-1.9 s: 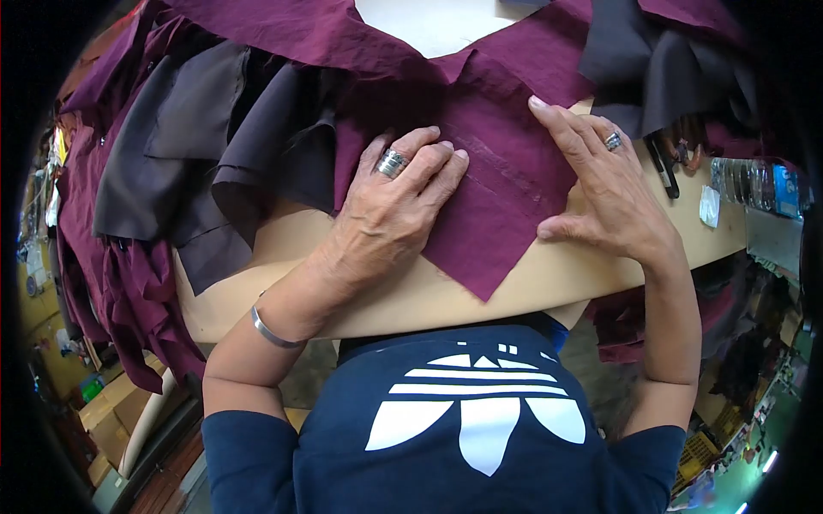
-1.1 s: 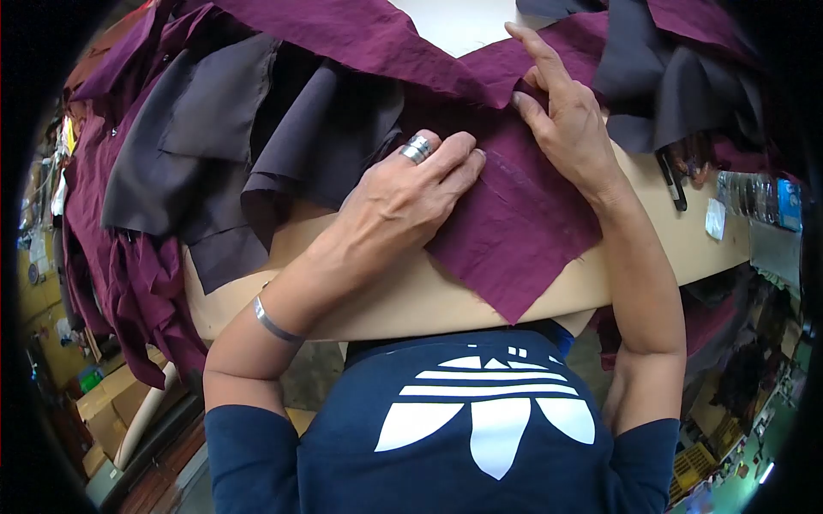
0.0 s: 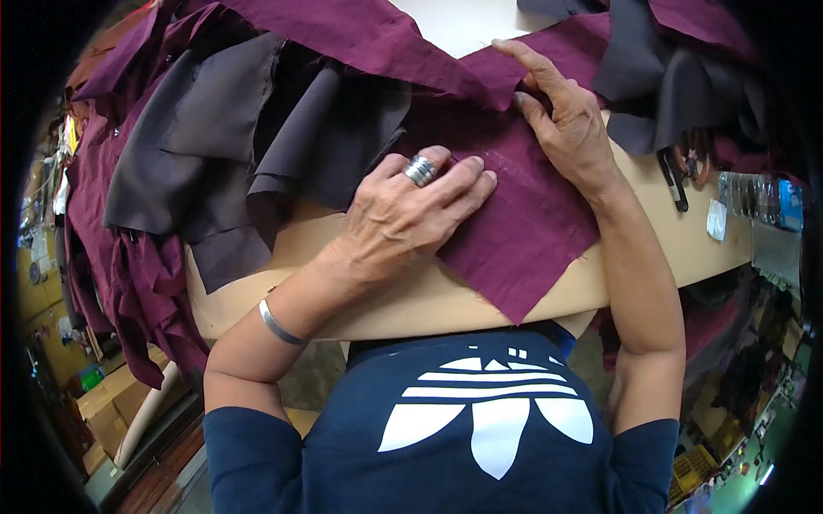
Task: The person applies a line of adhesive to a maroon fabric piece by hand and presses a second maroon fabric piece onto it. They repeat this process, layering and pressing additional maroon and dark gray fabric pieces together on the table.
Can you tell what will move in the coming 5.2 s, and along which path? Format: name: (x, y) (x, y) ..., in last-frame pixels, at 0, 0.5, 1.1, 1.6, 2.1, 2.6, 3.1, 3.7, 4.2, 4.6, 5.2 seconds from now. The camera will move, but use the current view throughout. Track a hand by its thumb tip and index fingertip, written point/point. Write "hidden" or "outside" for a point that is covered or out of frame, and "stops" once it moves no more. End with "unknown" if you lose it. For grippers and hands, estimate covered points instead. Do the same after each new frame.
maroon garment piece with dark gray lining: (457, 128) (460, 116) (463, 115) (457, 116) (450, 107) (415, 110) (397, 117) (400, 114) (422, 132) (425, 139) (417, 139)
left hand: (443, 197)/(483, 167) (413, 167)/(447, 137) (409, 169)/(451, 137) (402, 154)/(427, 125) (408, 165)/(458, 139) (379, 107)/(397, 84) (372, 50)/(349, 18) (370, 39)/(362, 21) (371, 123)/(408, 105) (379, 114)/(409, 101) (392, 104)/(427, 104)
right hand: (517, 98)/(499, 39) (515, 82)/(470, 19) (510, 85)/(454, 18) (501, 72)/(449, 20) (494, 38)/(472, 1) (464, 159)/(426, 131) (457, 164)/(418, 143) (470, 151)/(429, 127) (478, 139)/(449, 96) (475, 139)/(442, 97) (473, 139)/(442, 108)

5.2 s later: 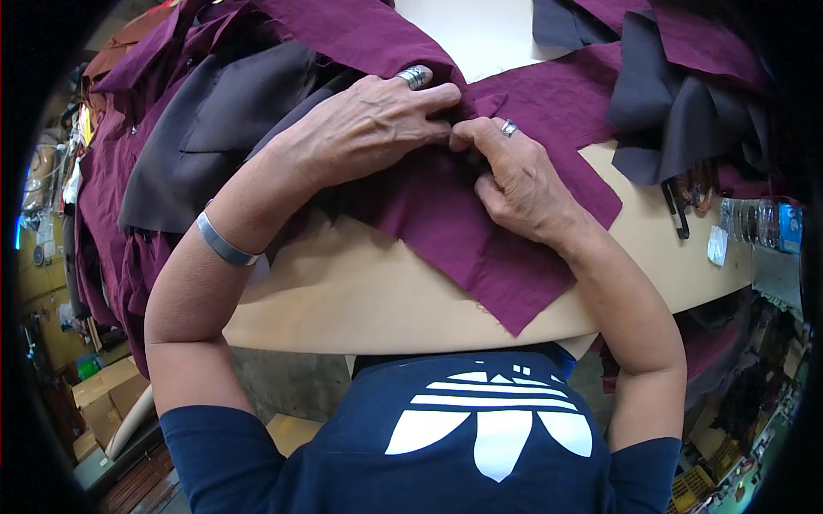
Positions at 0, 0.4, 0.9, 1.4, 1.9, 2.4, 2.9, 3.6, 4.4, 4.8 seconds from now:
maroon garment piece with dark gray lining: (435, 167) (423, 153) (412, 155) (417, 153) (423, 160) (429, 176) (417, 177) (417, 180) (412, 181) (407, 182)
left hand: (412, 131)/(444, 132) (331, 125)/(355, 115) (379, 109)/(377, 75) (373, 200)/(367, 166) (334, 207)/(367, 170) (391, 213)/(415, 187) (383, 195)/(389, 179) (366, 174)/(393, 157) (369, 179)/(396, 156) (370, 177)/(388, 162)
right hand: (487, 169)/(460, 139) (482, 169)/(450, 143) (476, 170)/(438, 153) (493, 152)/(466, 103) (503, 168)/(463, 89) (476, 158)/(443, 116) (473, 171)/(429, 143) (488, 169)/(438, 142) (464, 186)/(430, 173) (452, 195)/(427, 179)

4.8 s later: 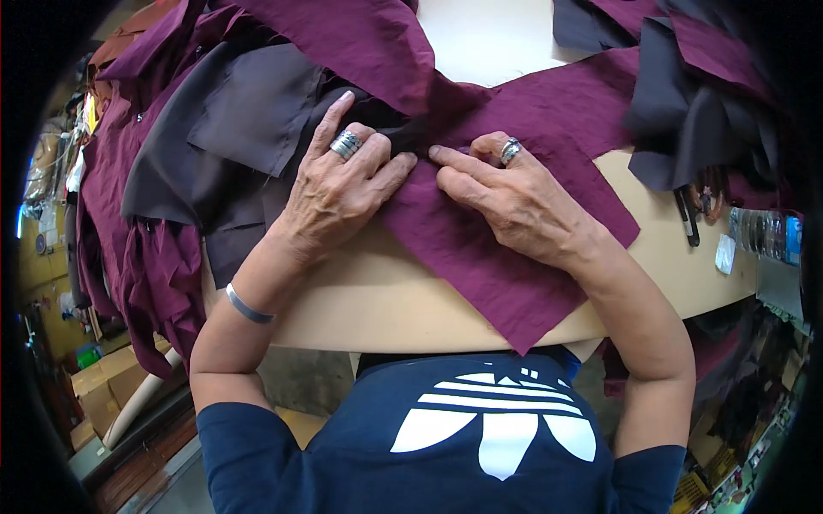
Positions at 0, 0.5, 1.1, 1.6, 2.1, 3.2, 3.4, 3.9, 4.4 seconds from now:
maroon garment piece with dark gray lining: (424, 177) (426, 179) (415, 188) (406, 175) (415, 172) (439, 166) (446, 158) (424, 150) (397, 152)
left hand: (386, 171)/(405, 156) (385, 168)/(398, 156) (383, 170)/(394, 156) (373, 167)/(393, 154) (372, 165)/(390, 151) (386, 188)/(422, 138) (398, 187)/(426, 136) (371, 202)/(413, 172) (437, 230)/(424, 199)
right hand: (470, 192)/(445, 175) (472, 188)/(447, 173) (476, 190)/(420, 171) (459, 199)/(423, 179) (471, 179)/(434, 160) (557, 296)/(541, 266) (578, 310)/(561, 282) (610, 106)/(610, 66) (570, 86)/(575, 60)

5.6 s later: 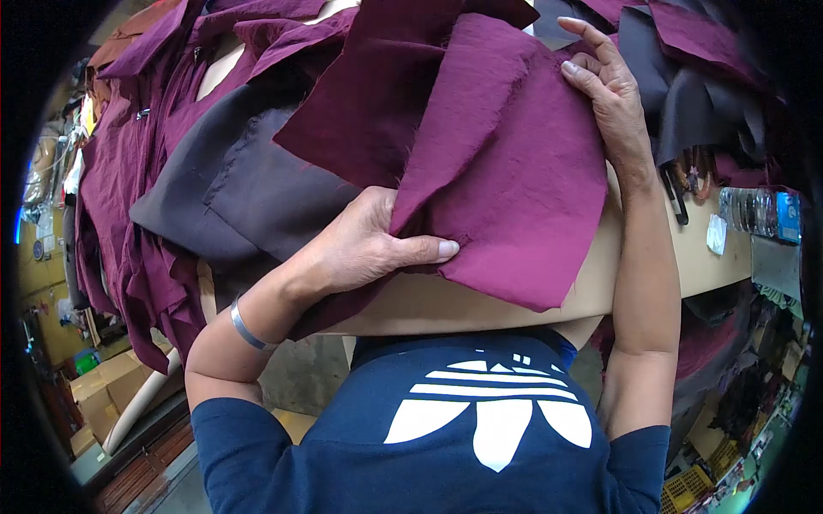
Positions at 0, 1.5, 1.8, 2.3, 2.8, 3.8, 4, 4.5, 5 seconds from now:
maroon garment piece with dark gray lining: (411, 154) (421, 144) (416, 148) (378, 123) (356, 121) (334, 89) (315, 118) (313, 131) (342, 63)
left hand: (459, 246)/(458, 237) (458, 211)/(454, 203) (462, 216)/(459, 220) (442, 141)/(466, 159) (490, 224)/(482, 157) (140, 143)/(158, 107) (114, 79)/(136, 47) (353, 218)/(344, 156) (281, 96)/(279, 87)
right hand: (562, 67)/(560, 26) (501, 219)/(484, 148) (544, 119)/(544, 62) (556, 262)/(622, 134) (533, 186)/(560, 116) unknown

